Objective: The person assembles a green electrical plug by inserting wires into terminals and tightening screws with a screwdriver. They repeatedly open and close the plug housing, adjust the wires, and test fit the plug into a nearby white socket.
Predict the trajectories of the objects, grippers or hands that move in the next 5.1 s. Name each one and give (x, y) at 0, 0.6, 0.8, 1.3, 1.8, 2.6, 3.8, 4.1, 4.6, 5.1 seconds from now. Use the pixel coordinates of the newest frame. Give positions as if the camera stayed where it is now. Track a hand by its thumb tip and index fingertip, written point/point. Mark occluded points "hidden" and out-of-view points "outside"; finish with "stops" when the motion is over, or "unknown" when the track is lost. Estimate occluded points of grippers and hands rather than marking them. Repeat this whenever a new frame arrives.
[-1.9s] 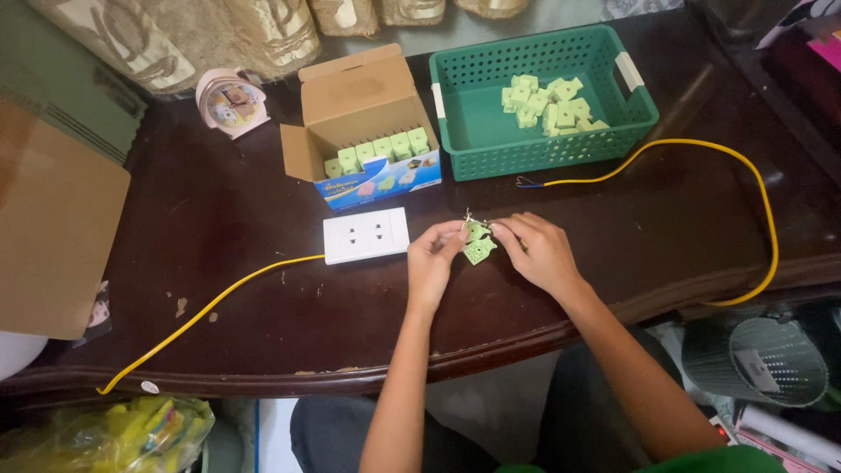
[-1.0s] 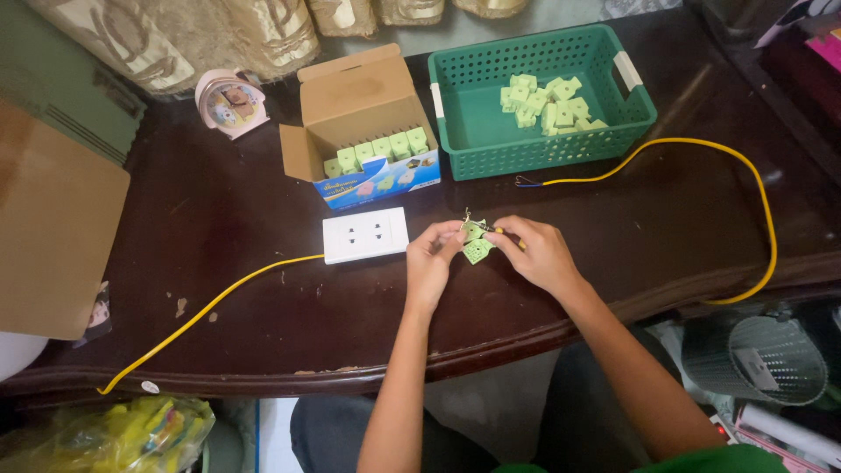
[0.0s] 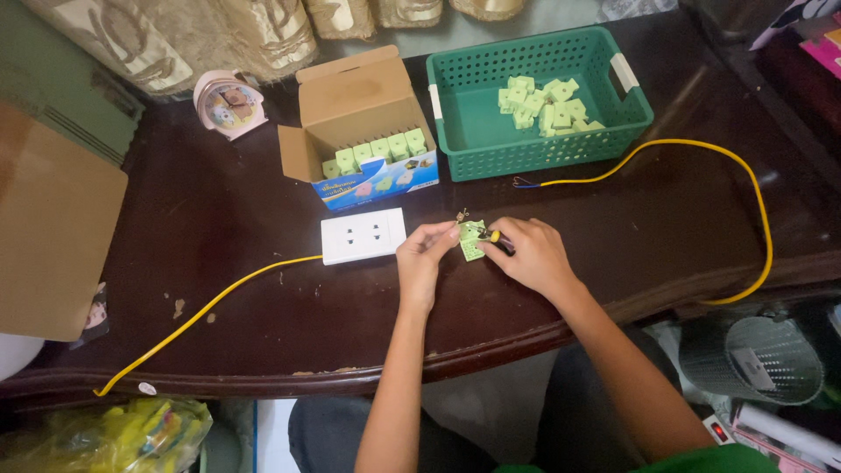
yellow and maroon screwdriver: (502, 242) (503, 238) (502, 238) (502, 236) (502, 235) (504, 232) (502, 226) stops
metal plug prong: (459, 221) (466, 247) stops
metal plug prong: hidden hidden hidden hidden hidden (442, 237) (456, 209) stops
left hand: (459, 231)/(453, 221) (457, 251)/(465, 249) (457, 253)/(466, 252) (452, 253)/(466, 252) (471, 255)/(471, 254) (432, 236)/(429, 241) (454, 217)/(452, 208) (459, 219)/(456, 209) stops
right hand: (481, 245)/(493, 234) (484, 243)/(498, 235) (483, 243)/(498, 233) (482, 242)/(496, 232) (482, 241)/(497, 232) (486, 237)/(500, 219) (487, 234)/(497, 215) (487, 234)/(496, 215) (488, 232)/(497, 214) (486, 230)/(490, 213)

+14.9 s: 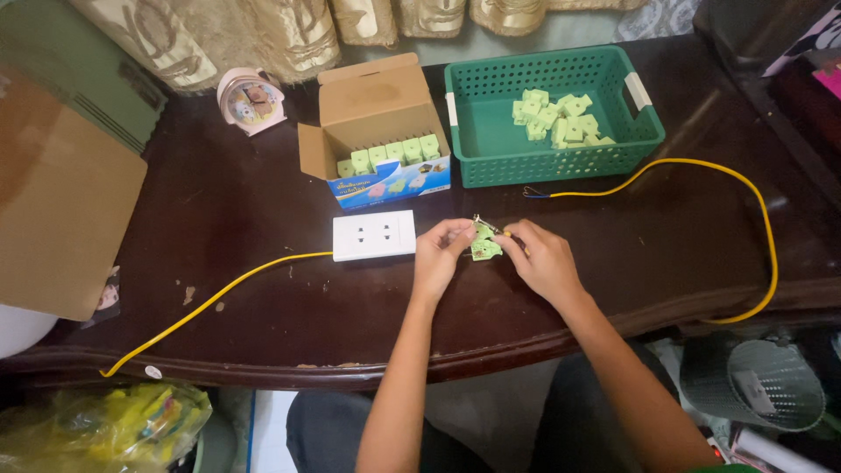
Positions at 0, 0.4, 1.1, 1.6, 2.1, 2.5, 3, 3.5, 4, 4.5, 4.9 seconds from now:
yellow and maroon screwdriver: (513, 238) (512, 240) (519, 229) (531, 225) (530, 225) (537, 227) stops
green plug housing base: (485, 250) (485, 250) (485, 250) (485, 250) (485, 250) (489, 248) (484, 250) (483, 248) (481, 252) (484, 253) (506, 248)
green plug housing cover: (482, 233) (482, 233) (482, 233) (482, 233) (482, 233) (482, 233) (483, 229) (492, 241) (483, 247) (486, 248) (511, 244)
metal plug prong: (470, 255) (470, 255) (470, 255) hidden hidden hidden hidden hidden (464, 253) (470, 250) (496, 237)
metal plug prong: (476, 221) (476, 220) (474, 221) (475, 243) (475, 243) (475, 243) (471, 243) (467, 243) (463, 243) (472, 242) (499, 235)
left hand: (477, 232)/(474, 223) (477, 232)/(474, 223) (475, 230)/(473, 221) (467, 247)/(476, 246) (459, 250)/(472, 250) (487, 260)/(479, 250) (484, 261)/(478, 253) (481, 258)/(475, 234) (456, 237)/(462, 224) (465, 232)/(469, 222) (479, 223)/(472, 223)
right hand: (497, 240)/(505, 235) (495, 242)/(502, 234) (500, 230)/(512, 221) (510, 228)/(524, 219) (511, 229)/(524, 218) (502, 225)/(510, 213) (479, 235)/(484, 223) (489, 255)/(491, 239) (479, 258)/(475, 248) (483, 260)/(479, 248) (509, 255)/(509, 240)

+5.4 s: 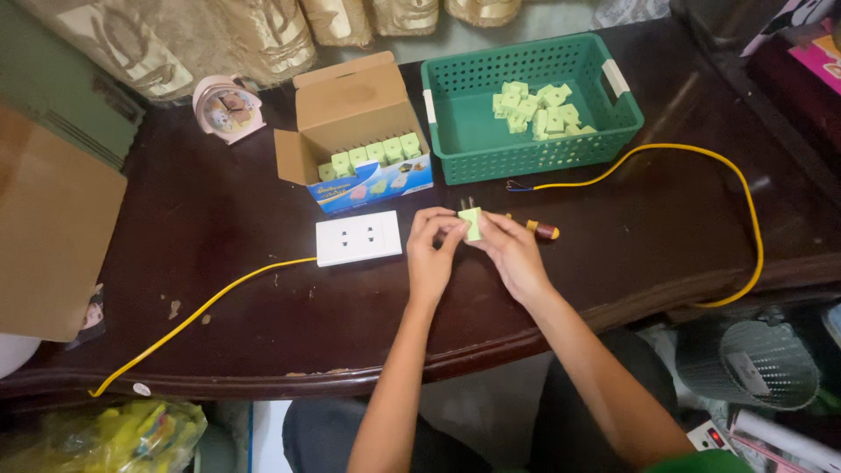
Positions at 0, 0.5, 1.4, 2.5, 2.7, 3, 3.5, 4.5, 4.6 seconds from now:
green plug housing base: (470, 226) (463, 228) (462, 205) (444, 211) (446, 212) (451, 215) (457, 219) (447, 215) (446, 214)
green plug housing cover: (472, 223) (464, 225) (465, 203) (444, 209) (446, 211) (451, 214) (457, 218) (448, 214) (447, 213)
metal plug prong: (463, 205) (453, 207) (457, 185) (435, 190) (437, 192) (443, 194) (453, 198) (439, 195) (437, 193)
metal plug prong: (472, 202) (462, 204) (460, 182) (444, 188) (444, 190) (452, 192) (462, 196) (449, 193) (446, 192)
left hand: (466, 225)/(461, 224) (463, 224)/(452, 221) (460, 219)/(461, 205) (441, 216)/(443, 207) (442, 217)/(446, 210) (445, 218)/(452, 214) (450, 219)/(460, 217) (442, 218)/(451, 212) (441, 218)/(447, 210)
right hand: (478, 216)/(472, 210) (473, 219)/(463, 213) (473, 213)/(468, 199) (463, 217)/(465, 213) (468, 203)/(472, 204) (454, 209)/(459, 208) (458, 210)/(460, 207) (510, 227)/(524, 201) (512, 233)/(520, 218)

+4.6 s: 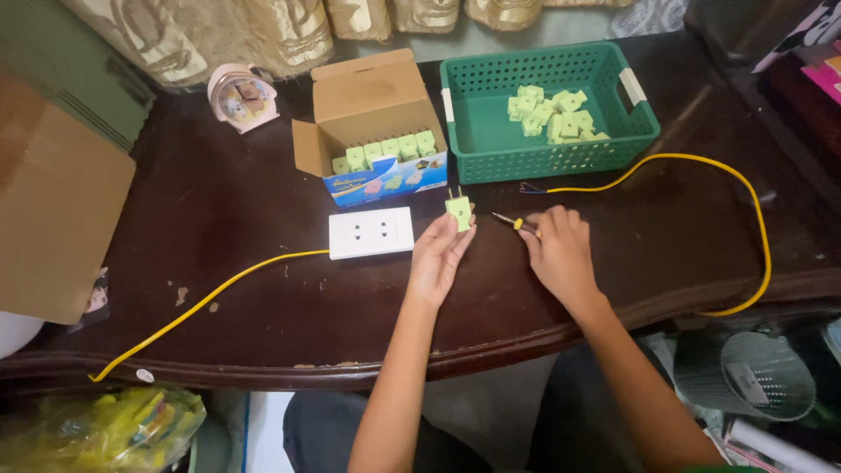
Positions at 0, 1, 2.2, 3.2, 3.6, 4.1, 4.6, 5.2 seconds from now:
yellow and maroon screwdriver: (526, 227) (498, 232) (499, 236) (498, 243) (500, 234) (500, 241) (500, 234) (498, 242)
metal plug prong: (451, 193) (451, 195) (468, 201) stops
metal plug prong: (460, 192) (458, 191) (472, 199) stops
right hand: (523, 236)/(532, 222) (489, 233)/(492, 226) (481, 239)/(488, 229) (480, 249)/(492, 225) (483, 236)/(490, 228) (483, 245)/(497, 230) (484, 234)/(490, 225) (482, 248)/(494, 232)

